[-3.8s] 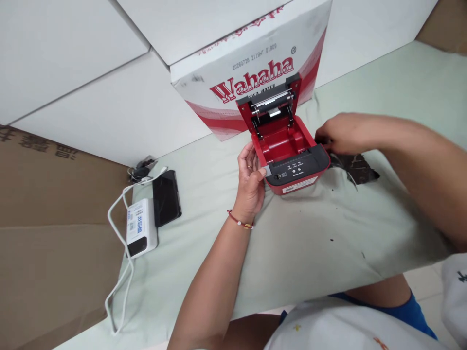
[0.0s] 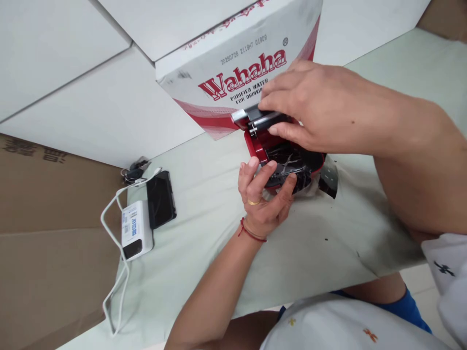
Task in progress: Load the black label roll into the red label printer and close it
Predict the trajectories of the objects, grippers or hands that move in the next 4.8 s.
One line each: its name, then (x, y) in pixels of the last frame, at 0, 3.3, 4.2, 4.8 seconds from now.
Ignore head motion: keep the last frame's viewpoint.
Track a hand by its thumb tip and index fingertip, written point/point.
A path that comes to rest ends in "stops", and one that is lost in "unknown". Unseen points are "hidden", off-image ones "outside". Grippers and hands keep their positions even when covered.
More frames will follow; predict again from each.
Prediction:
red label printer with black hinged lid: (281, 154) (277, 145) (279, 143) (274, 150)
black label roll: (328, 178) (328, 178) (329, 143) (271, 146)
left hand: (284, 190)/(298, 177) (259, 171)/(244, 145) stops
right hand: (271, 124)/(260, 125) (310, 132)/(299, 126) (328, 147)/(323, 141) (272, 147)/(259, 146)

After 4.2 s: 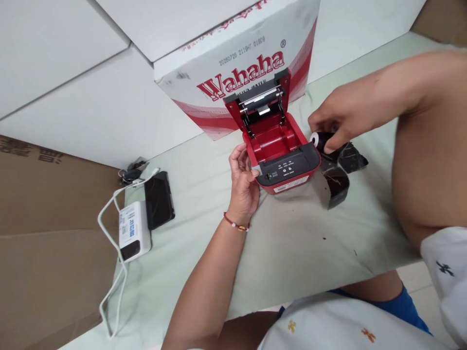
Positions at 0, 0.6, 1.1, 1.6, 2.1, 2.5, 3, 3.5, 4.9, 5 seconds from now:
red label printer with black hinged lid: (277, 144) (272, 151) (275, 149) (273, 149) (276, 148) (276, 149) (272, 152) (271, 155) (267, 145) (266, 145)
black label roll: (326, 144) (269, 147) (277, 151) (278, 153) (276, 151) (276, 151) (276, 151) (276, 151) (276, 151) (292, 173)
left hand: (258, 171)/(244, 147) (258, 169)/(244, 147) (259, 170)/(245, 146) (259, 170)/(245, 146) (259, 169)/(244, 146) (260, 169)/(245, 146) (243, 161)/(243, 142) (243, 161)/(245, 145) unknown
right hand: (325, 148)/(321, 142) (270, 148)/(258, 147) (274, 151)/(279, 150) (278, 151)/(277, 151) (258, 114)/(258, 126) (265, 117)/(262, 104) (296, 154)/(298, 159) (281, 146)/(280, 155) (271, 158)/(280, 166) (271, 153)/(275, 158)

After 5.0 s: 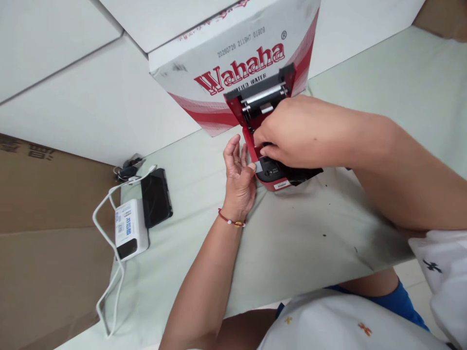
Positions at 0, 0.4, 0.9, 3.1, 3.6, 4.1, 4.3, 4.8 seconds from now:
red label printer with black hinged lid: (266, 141) (273, 145) (272, 141) (269, 139) (275, 144) (274, 146) (275, 143) (278, 144)
black label roll: (341, 156) (341, 156) (341, 156) (293, 156) (277, 143) (280, 150) (280, 149) (276, 146)
black label roll: (292, 170) (277, 148) (280, 137) hidden hidden hidden hidden hidden
left hand: (258, 164)/(238, 139) (256, 164)/(245, 145) stops
right hand: (271, 149)/(275, 155) (275, 146)/(269, 144) (279, 134)/(271, 129) (289, 160)/(294, 157) (280, 146)/(270, 141) (269, 146)/(279, 145) (274, 142)/(281, 146) (257, 97)/(246, 104)

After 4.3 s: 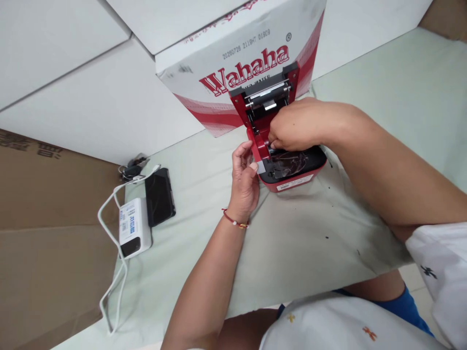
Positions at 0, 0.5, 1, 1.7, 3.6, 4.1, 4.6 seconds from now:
red label printer with black hinged lid: (279, 144) (281, 145) (284, 150) (272, 158) (274, 142) (278, 145) (279, 146)
left hand: (256, 163)/(250, 145) (255, 162)/(249, 145) (255, 163)/(244, 141) (241, 162)/(253, 146) (262, 170)/(240, 147) (262, 166)/(248, 148) (262, 165)/(250, 149)
right hand: (277, 143)/(284, 146) (261, 97)/(250, 105) (268, 113)/(270, 116) (270, 160)/(270, 161) (271, 178)/(281, 175) (280, 137)/(277, 140) (282, 142)/(278, 139)

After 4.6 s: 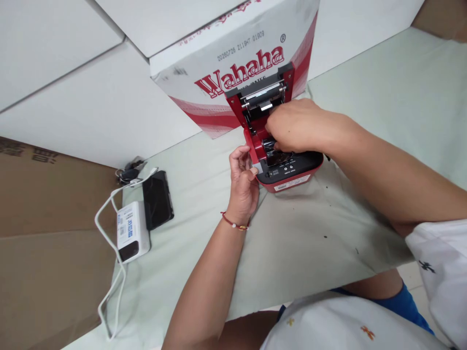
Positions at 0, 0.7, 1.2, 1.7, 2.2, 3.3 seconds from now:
black label roll: (277, 147) (339, 119) (357, 146) stops
black label roll: hidden (327, 148) (327, 148) (330, 148) (329, 139) (280, 148)
right hand: (279, 142)/(275, 139) (334, 118)/(353, 119) (313, 135)/(309, 137) (313, 141)/(311, 139) (324, 144)/(325, 138) (277, 147)/(286, 146)

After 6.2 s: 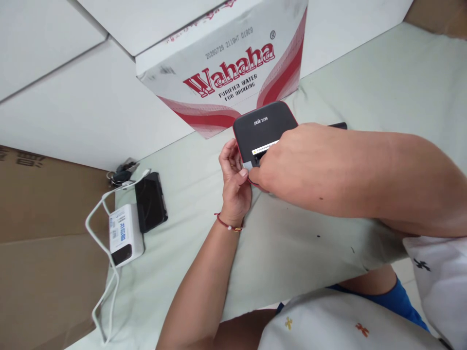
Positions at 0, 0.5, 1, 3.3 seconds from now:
red label printer with black hinged lid: (266, 141) (266, 140) (260, 130) (271, 141)
left hand: (245, 172)/(233, 142) (244, 162)/(229, 142) (247, 165)/(236, 148) (251, 159)/(244, 161)

